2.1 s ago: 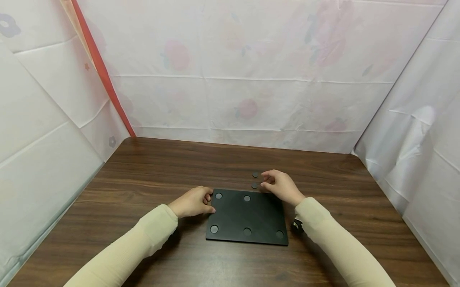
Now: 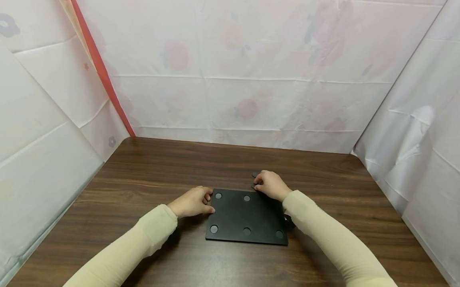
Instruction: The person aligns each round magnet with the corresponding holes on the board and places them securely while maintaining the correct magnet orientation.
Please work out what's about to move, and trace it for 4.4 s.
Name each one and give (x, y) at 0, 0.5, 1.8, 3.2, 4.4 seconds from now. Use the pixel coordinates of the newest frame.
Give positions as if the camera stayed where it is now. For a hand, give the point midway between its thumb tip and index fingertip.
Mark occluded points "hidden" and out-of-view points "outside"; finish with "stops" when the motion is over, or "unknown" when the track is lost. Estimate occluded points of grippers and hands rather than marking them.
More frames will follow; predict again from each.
round dark gray magnet: (254, 186) (255, 186) (266, 187) (254, 216) (246, 233)
right hand: (248, 187) (249, 188) (261, 189) (249, 219) (239, 235)

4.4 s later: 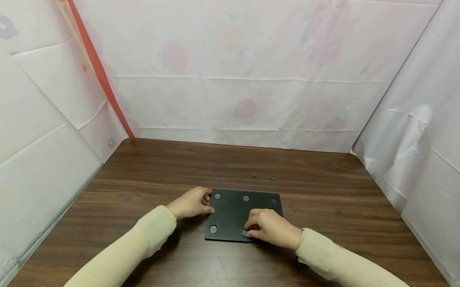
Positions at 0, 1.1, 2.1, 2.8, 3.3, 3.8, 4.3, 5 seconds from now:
right hand: (238, 235) (239, 234) (241, 229) (250, 193) (253, 176) (254, 169) (253, 169) (251, 173)

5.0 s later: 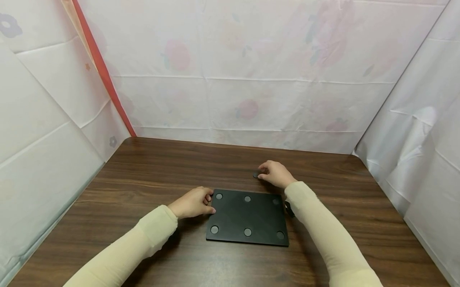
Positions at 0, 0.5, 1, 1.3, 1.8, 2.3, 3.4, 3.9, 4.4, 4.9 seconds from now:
round dark gray magnet: (256, 175) (255, 175) (255, 175) (256, 175) (256, 176) (257, 177) (263, 177) (268, 180) (273, 185) (274, 192)
right hand: (252, 174) (251, 176) (250, 177) (250, 177) (250, 178) (252, 178) (259, 178) (263, 181) (269, 187) (270, 195)

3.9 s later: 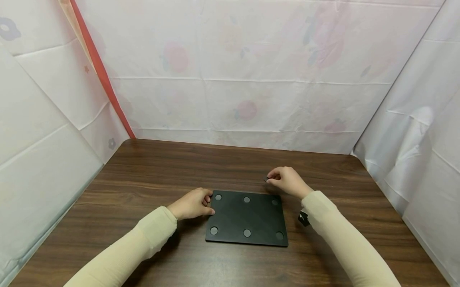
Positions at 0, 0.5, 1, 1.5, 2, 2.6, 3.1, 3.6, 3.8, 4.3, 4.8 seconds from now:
round dark gray magnet: (267, 180) (272, 185) (273, 193) (274, 197) (275, 200) stops
right hand: (262, 181) (268, 187) (269, 195) (270, 199) stops

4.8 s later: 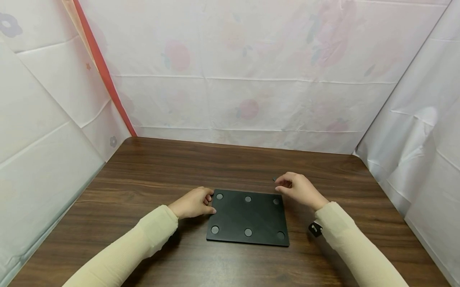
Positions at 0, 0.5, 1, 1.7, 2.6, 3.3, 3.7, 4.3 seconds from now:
right hand: (271, 187) (270, 178) (271, 176) (271, 179) (271, 180) (271, 181) (272, 181) (275, 183)

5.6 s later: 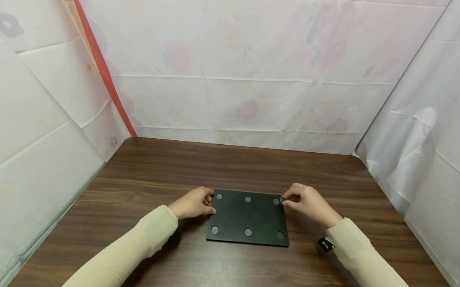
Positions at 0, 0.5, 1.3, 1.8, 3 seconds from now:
round dark gray magnet: (282, 200) (281, 214) (280, 229) (280, 233) (280, 235)
right hand: (278, 204) (276, 217) (274, 232) (274, 236) (275, 238)

